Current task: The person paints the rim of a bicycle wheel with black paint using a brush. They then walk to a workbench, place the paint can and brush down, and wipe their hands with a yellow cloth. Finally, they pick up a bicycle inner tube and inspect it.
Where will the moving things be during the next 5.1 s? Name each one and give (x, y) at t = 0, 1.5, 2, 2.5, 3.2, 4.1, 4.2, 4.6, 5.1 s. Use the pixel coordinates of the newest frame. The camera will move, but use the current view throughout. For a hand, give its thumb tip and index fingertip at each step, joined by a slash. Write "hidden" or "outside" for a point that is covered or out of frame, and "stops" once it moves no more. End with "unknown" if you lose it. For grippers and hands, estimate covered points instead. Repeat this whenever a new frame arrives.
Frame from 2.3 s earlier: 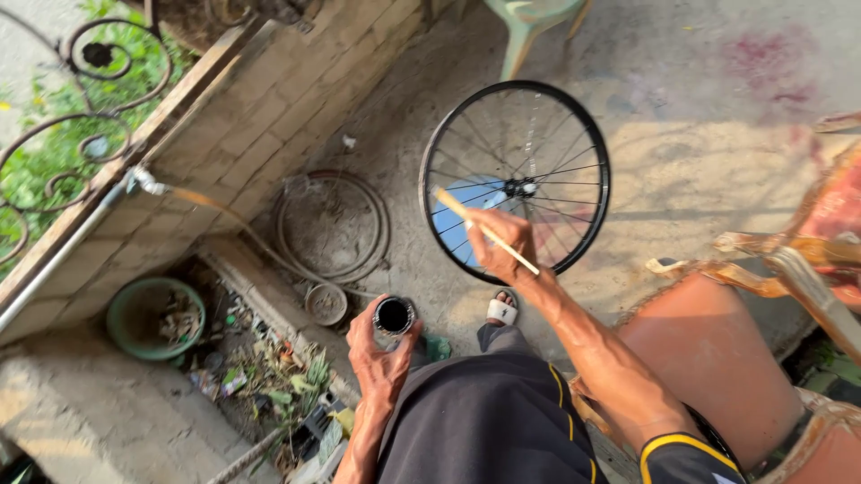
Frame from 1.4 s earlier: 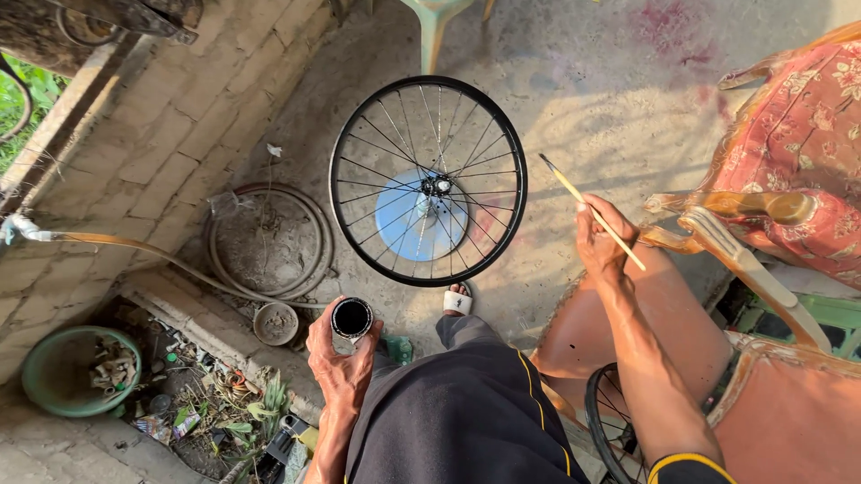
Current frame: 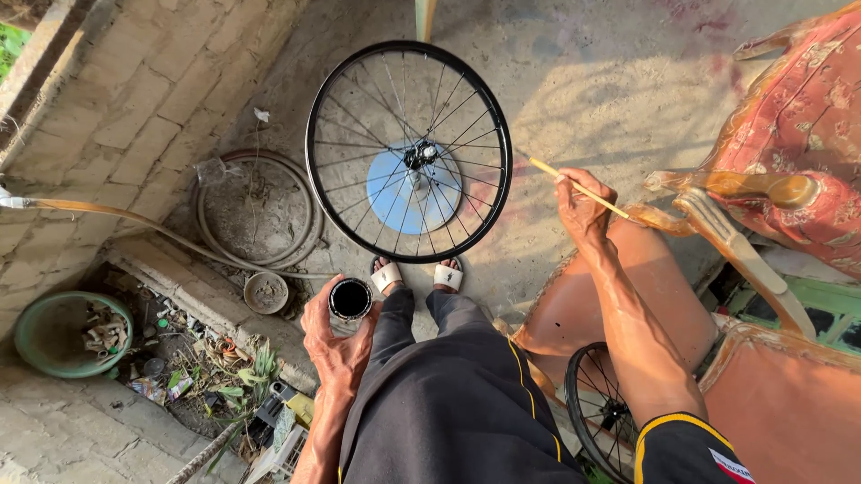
thin wooden paintbrush: (574, 186) (538, 208) (526, 221) (544, 207) (519, 216) (513, 232) (520, 238) (558, 230) (545, 223)
right hand: (565, 176)/(562, 170) (528, 202)/(524, 195) (514, 214)/(512, 211) (534, 201)/(533, 196) (509, 214)/(506, 211) (495, 236)/(493, 234) (505, 236)/(504, 235) (540, 218)/(536, 214) (534, 216)/(533, 212)

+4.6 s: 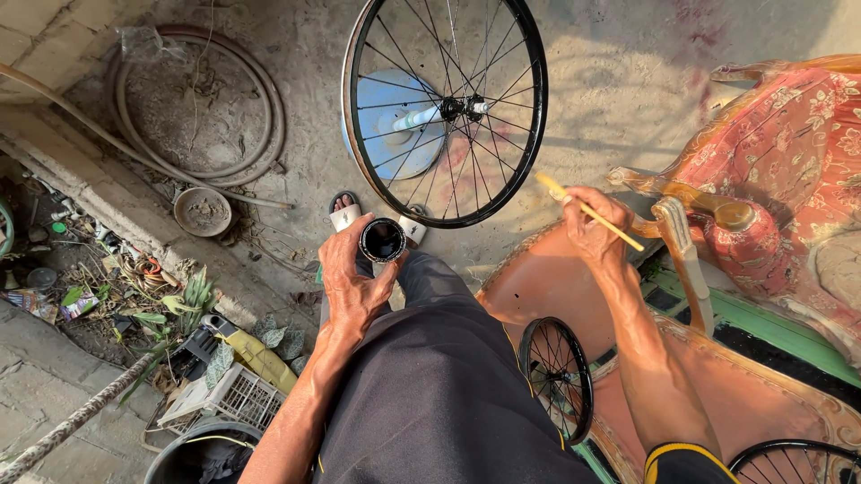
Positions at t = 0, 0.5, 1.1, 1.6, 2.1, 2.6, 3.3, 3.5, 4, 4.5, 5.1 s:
thin wooden paintbrush: (588, 211) (572, 200) (602, 205) (562, 194) (555, 194) (602, 197) (564, 179) (559, 180) (557, 219) (600, 223) (596, 217)
right hand: (574, 195)/(569, 190) (564, 192)/(562, 187) (594, 194)/(589, 184) (546, 180)/(546, 169) (542, 183)/(541, 173) (594, 180)/(590, 172) (556, 172)/(549, 169) (550, 173)/(545, 170) (544, 210)/(538, 204) (589, 209)/(583, 201) (583, 203)/(576, 195)

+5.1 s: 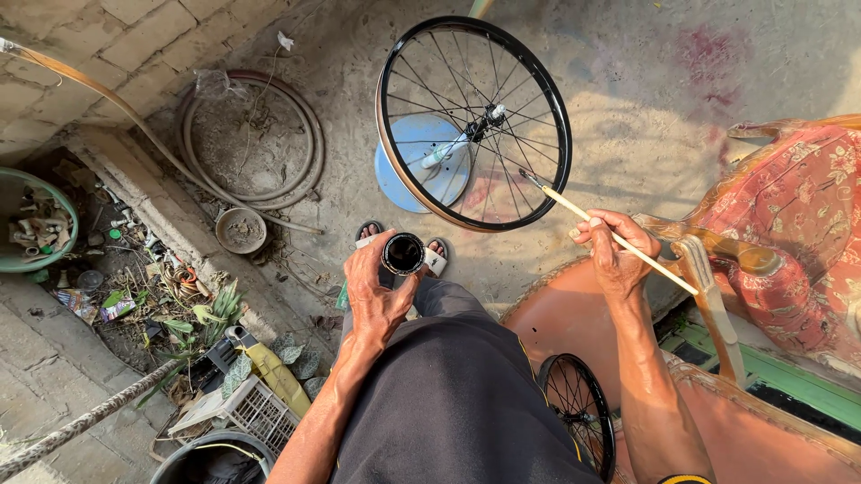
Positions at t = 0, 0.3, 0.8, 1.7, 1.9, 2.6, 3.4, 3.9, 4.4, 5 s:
small can of black paint: (402, 255) (402, 255) (404, 252) (408, 252) (406, 250) (401, 245) (408, 234) (451, 234) (456, 231) (452, 219)
thin wooden paintbrush: (609, 233) (609, 233) (611, 241) (538, 179) (544, 177) (618, 203) (625, 182) (657, 189) (629, 191) (640, 227)
black spoked bicycle wheel: (475, 125) (476, 126) (479, 130) (491, 132) stops
left hand: (423, 270)/(394, 233) (423, 269)/(394, 234) (424, 268)/(396, 230) (429, 267)/(399, 230) (426, 264)/(396, 229) (421, 260)/(390, 224) (428, 246)/(398, 210) (473, 245)/(444, 210) (476, 242)/(451, 210) (473, 232)/(449, 196)
right hand: (597, 219)/(590, 212) (597, 220)/(591, 210) (600, 228)/(593, 220) (526, 167)/(525, 162) (530, 165)/(528, 163) (607, 188)/(605, 178) (613, 170)/(607, 163) (647, 181)/(641, 179) (618, 187)/(614, 186) (623, 219)/(614, 214)

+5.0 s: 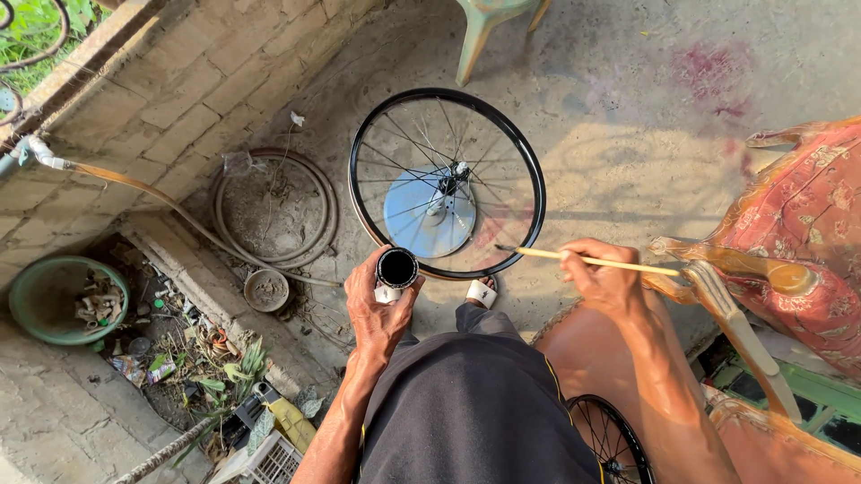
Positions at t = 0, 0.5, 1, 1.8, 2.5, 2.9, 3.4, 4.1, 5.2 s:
small can of black paint: (396, 270) (400, 263) (402, 260) (396, 260) (391, 273) (389, 277) (388, 281) (387, 287) (387, 298)
thin wooden paintbrush: (588, 259) (630, 257) (623, 251) (616, 250) (613, 255) (613, 252) (613, 247) (590, 173) (576, 172)
left hand: (418, 281)/(389, 250) (425, 275)/(393, 243) (426, 272)/(394, 240) (422, 270)/(389, 241) (416, 283)/(384, 253) (414, 287)/(381, 259) (413, 289)/(381, 262) (413, 295)/(378, 270) (411, 303)/(372, 283)
right hand: (569, 254)/(561, 249) (614, 247)/(609, 239) (610, 242)/(606, 234) (597, 238)/(595, 233) (596, 244)/(592, 239) (598, 242)/(594, 236) (599, 239)/(596, 233) (574, 169)/(579, 172) (564, 174)/(558, 168)

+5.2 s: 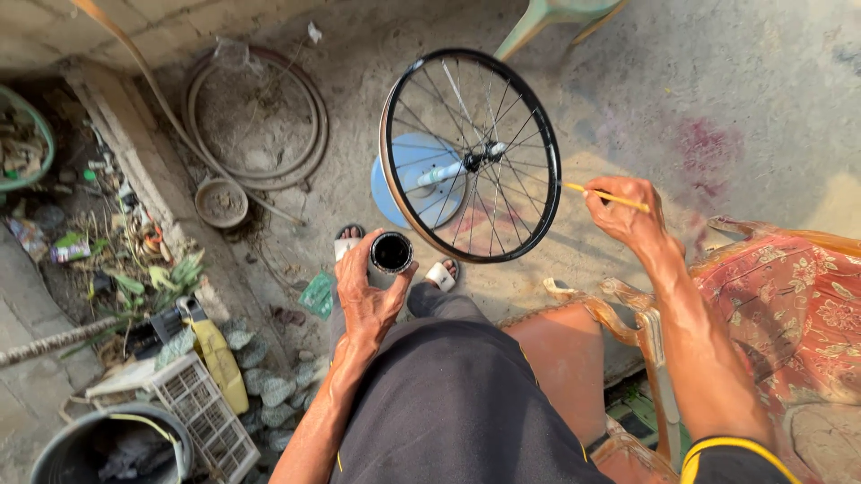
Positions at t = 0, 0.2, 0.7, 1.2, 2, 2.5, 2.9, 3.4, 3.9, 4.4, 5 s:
small can of black paint: (390, 254) (385, 244) (386, 200) (509, 214) (706, 158) outside outside outside outside outside outside
thin wooden paintbrush: (604, 195) (621, 224) (617, 309) (670, 295) (754, 229) (856, 132) outside outside outside outside outside
left hand: (412, 267)/(381, 234) (406, 256)/(376, 222) (404, 220)/(388, 173) (527, 235)/(511, 193) (720, 180)/(702, 145) (839, 26)/outside outside outside outside outside outside
right hand: (592, 192)/(588, 185) (609, 214)/(608, 209) (624, 310)/(620, 293) (686, 301)/(673, 286) (773, 246)/(768, 232) outside/(851, 129) outside outside outside outside outside

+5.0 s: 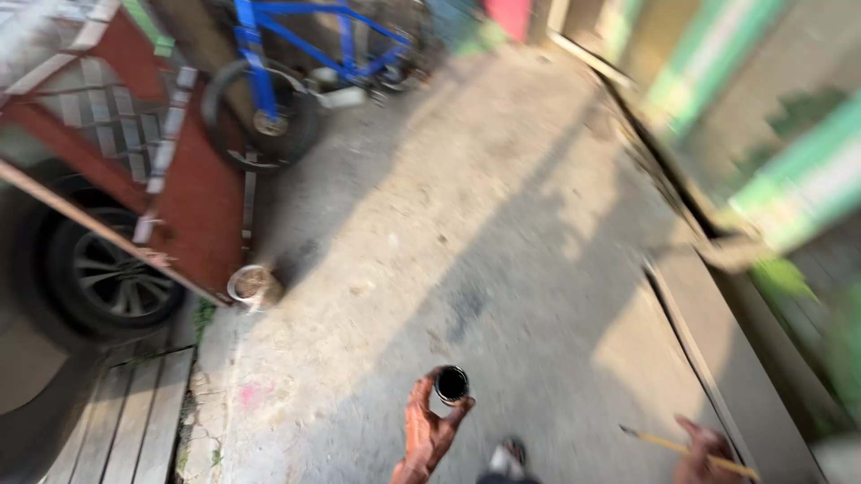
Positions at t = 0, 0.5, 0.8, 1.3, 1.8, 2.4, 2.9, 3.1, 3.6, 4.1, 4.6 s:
small can of black paint: (451, 387) (440, 234) (429, 168) (444, 106) (470, 27) outside outside outside outside outside outside
thin wooden paintbrush: (686, 452) (572, 243) (566, 198) (569, 139) (578, 28) outside outside outside outside outside outside
left hand: (472, 405)/(447, 374) (458, 239)/(431, 228) (444, 172)/(422, 162) (456, 109)/(437, 100) (483, 27)/(465, 25) outside outside outside outside outside outside
right hand: (712, 420)/(691, 413) (589, 222)/(586, 232) (581, 186)/(580, 200) (581, 131)/(583, 138) (569, 25)/(569, 27) outside outside outside outside outside outside

